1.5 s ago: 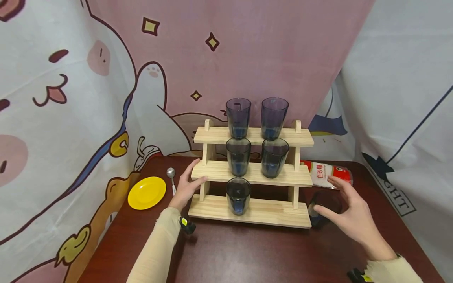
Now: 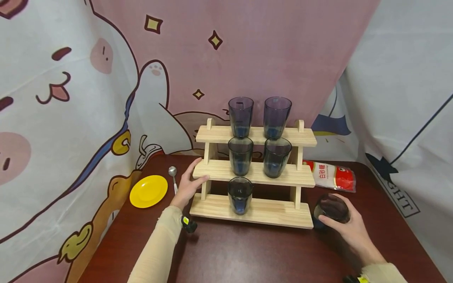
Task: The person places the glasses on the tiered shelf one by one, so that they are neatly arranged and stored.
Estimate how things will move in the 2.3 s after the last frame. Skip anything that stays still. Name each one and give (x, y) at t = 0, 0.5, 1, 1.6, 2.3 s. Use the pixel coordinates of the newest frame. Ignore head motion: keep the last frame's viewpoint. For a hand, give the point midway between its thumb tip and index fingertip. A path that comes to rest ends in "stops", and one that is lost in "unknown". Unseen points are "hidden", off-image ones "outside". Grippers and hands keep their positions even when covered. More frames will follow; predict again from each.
dark blue-gray glass: (330, 211) (338, 213) (310, 205) (286, 201) (277, 199)
right hand: (330, 204) (338, 206) (311, 199) (285, 196) (276, 194)

